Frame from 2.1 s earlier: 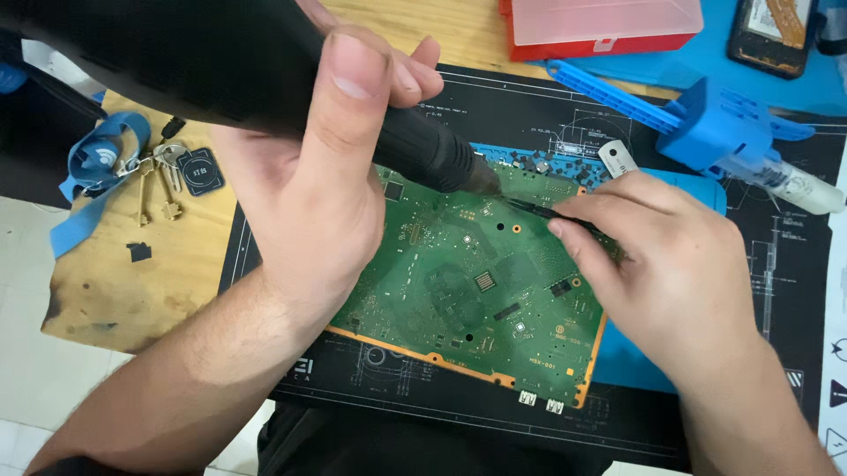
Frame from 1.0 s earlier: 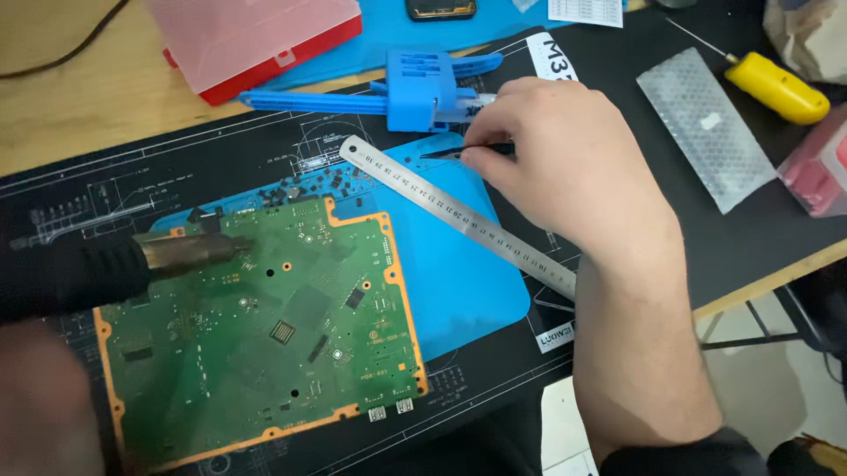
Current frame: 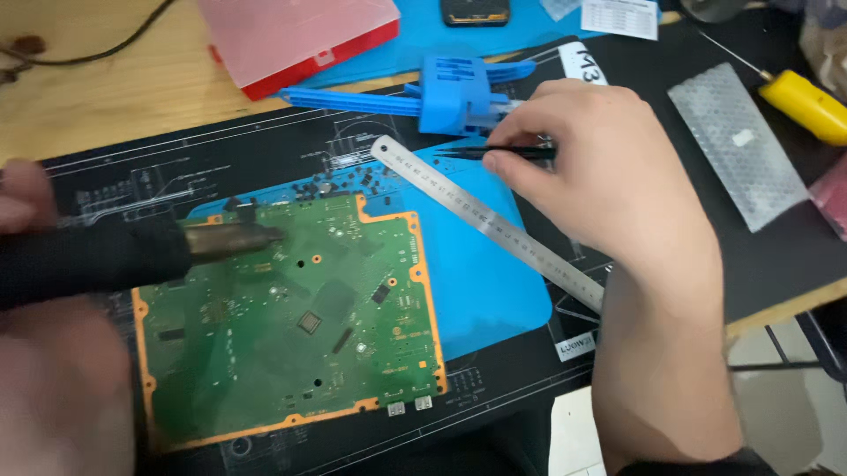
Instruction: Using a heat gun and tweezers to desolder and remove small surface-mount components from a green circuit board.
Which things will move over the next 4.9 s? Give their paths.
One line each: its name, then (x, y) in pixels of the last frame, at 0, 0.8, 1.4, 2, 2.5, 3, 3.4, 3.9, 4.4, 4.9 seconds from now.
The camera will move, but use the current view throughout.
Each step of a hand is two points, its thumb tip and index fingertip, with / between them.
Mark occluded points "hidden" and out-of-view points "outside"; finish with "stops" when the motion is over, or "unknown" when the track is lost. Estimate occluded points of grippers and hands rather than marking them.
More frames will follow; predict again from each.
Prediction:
black heat gun: hidden outside outside outside outside (18, 270) (10, 271) (7, 271) outside outside
black tweezers: (496, 152) (354, 216) (339, 226) (334, 226) (391, 191) (514, 152) (492, 152) (495, 151) (425, 189) (330, 235)
right hand: (493, 165)/(495, 160) (362, 229)/(361, 218) (345, 238)/(347, 226) (340, 238)/(342, 227) (395, 204)/(402, 190) (511, 155)/(511, 156) (489, 158)/(491, 157) (494, 158)/(493, 152) (425, 201)/(429, 189) (341, 250)/(341, 235)

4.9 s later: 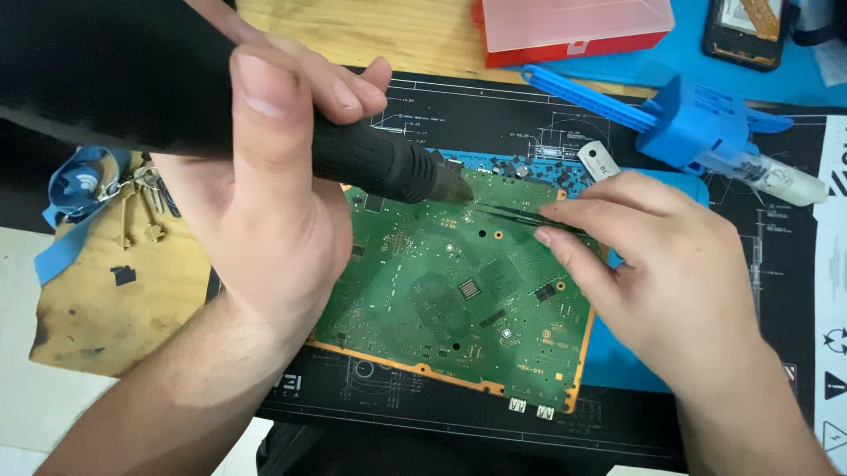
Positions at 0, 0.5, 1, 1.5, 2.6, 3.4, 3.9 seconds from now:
left hand: (269, 74)/(317, 100) (270, 71)/(317, 89) (271, 73)/(324, 108) stops
right hand: (546, 238)/(549, 223) (531, 233)/(532, 219) stops

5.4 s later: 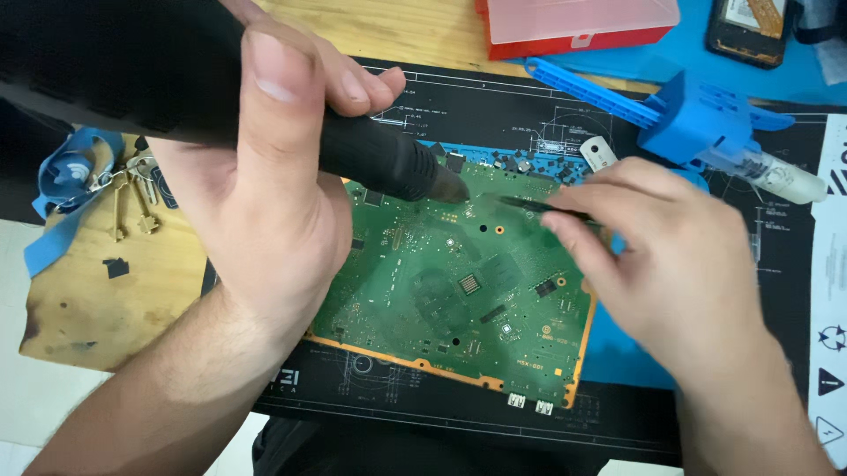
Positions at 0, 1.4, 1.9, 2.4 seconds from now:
black heat gun: (193, 78) (304, 151) (193, 71) (173, 70)
black tweezers: (553, 210) (750, 198) (620, 228) (550, 230)
left hand: (281, 52)/(330, 86) (266, 107)/(283, 120) (273, 54)/(259, 37) (259, 57)/(251, 24)
right hand: (552, 220)/(557, 209) (745, 205)/(733, 204) (612, 248)/(610, 229) (549, 247)/(552, 230)

